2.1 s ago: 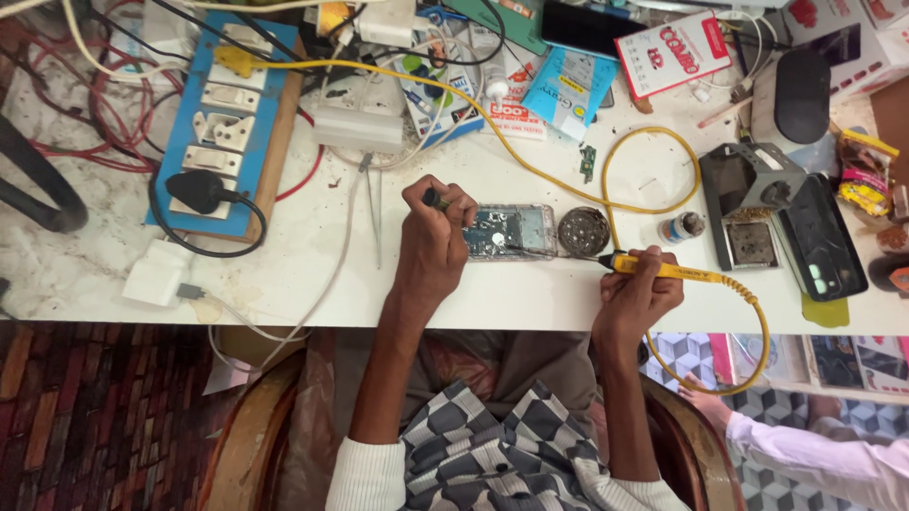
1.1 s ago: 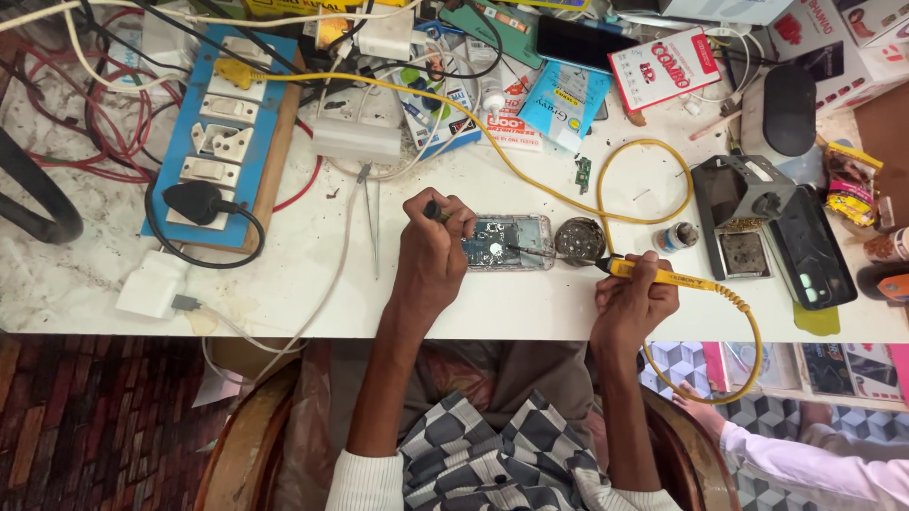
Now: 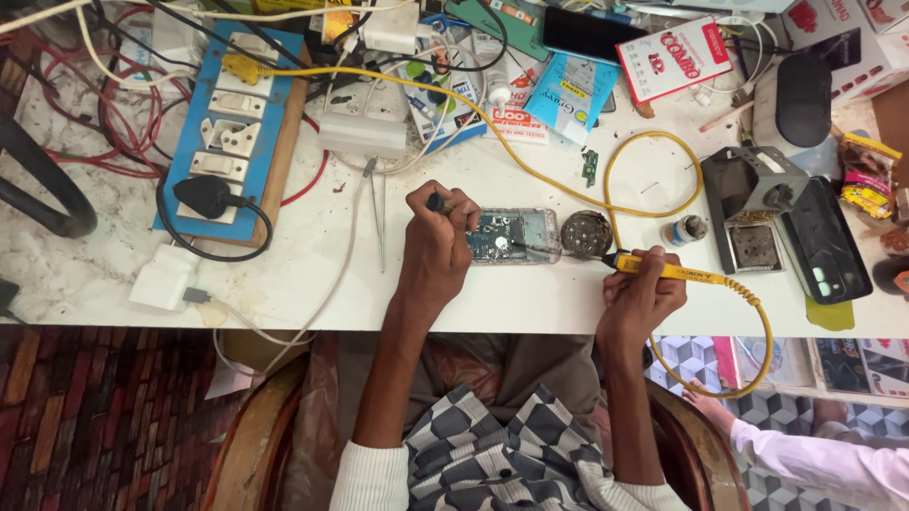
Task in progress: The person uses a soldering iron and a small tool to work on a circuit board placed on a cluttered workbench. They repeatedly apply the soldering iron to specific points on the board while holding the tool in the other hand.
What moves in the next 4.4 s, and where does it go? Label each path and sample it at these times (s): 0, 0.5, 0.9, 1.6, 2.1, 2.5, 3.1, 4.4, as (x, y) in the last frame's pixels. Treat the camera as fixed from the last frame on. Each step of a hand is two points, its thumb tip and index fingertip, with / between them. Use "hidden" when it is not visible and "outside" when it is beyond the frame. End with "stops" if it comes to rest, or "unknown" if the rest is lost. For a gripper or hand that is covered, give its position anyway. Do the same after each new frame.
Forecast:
yellow soldering iron: (639, 264) (635, 263) (633, 262) (629, 262) (626, 252) (616, 224) (579, 205) (626, 235)
left hand: (463, 204)/(447, 196) (459, 206)/(445, 198) (461, 207)/(445, 199) (452, 218)/(444, 202) (451, 215)/(444, 200) (451, 218)/(444, 196) (448, 220)/(442, 200) (462, 214)/(448, 202)
right hand: (659, 250)/(632, 263) (653, 246)/(628, 257) (649, 245)/(624, 259) (640, 242)/(619, 256) (631, 228)/(619, 246) (601, 209)/(617, 199) (550, 191)/(558, 197) (602, 217)/(599, 234)

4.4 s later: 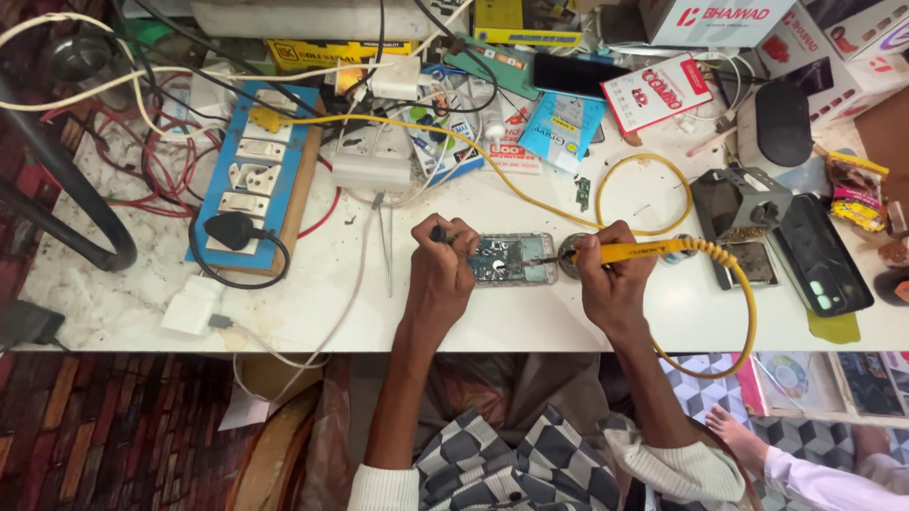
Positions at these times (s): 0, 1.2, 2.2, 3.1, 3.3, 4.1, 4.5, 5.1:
yellow soldering iron: (614, 253) (634, 289) (627, 274) (621, 283) stops
small dark-handled screwdriver: (446, 238) (443, 241) (444, 239) (447, 242) (458, 239) (482, 228) (470, 220) (475, 214)
left hand: (462, 241)/(448, 230) (455, 239)/(443, 227) (460, 237)/(446, 228) (462, 237)/(448, 229) (474, 235)/(461, 229) (494, 226)/(483, 220) (485, 216)/(482, 211) (491, 211)/(488, 202)
right hand: (590, 237)/(589, 254) (638, 271)/(627, 278) (630, 256)/(617, 267) (622, 262)/(612, 277) (620, 258)/(612, 274) (613, 261)/(604, 273) stops

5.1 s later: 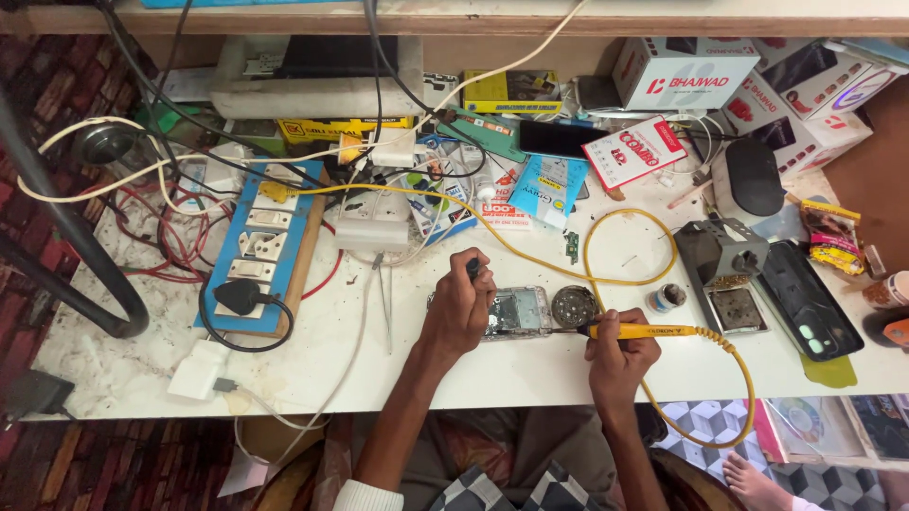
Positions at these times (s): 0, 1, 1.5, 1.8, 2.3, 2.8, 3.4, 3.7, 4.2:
yellow soldering iron: (615, 331) (614, 332) (616, 332) (616, 334) (618, 336) (618, 335) (619, 336) (647, 328) (624, 328)
small dark-handled screwdriver: (473, 273) (459, 268) (463, 275) (466, 280) (442, 276) (461, 281) (454, 281) (443, 278) (442, 278)
left hand: (488, 269)/(485, 261) (474, 264)/(470, 257) (477, 271)/(476, 262) (477, 275)/(478, 265) (453, 269)/(455, 262) (473, 276)/(469, 266) (467, 275)/(463, 269) (458, 269)/(454, 265) (456, 270)/(451, 264)
right hand: (611, 312)/(602, 324) (611, 315)/(600, 326) (614, 312)/(603, 325) (614, 312)/(603, 325) (618, 315)/(607, 328) (616, 313)/(605, 328) (618, 314)/(610, 328) (666, 318)/(641, 323) (626, 309)/(610, 321)

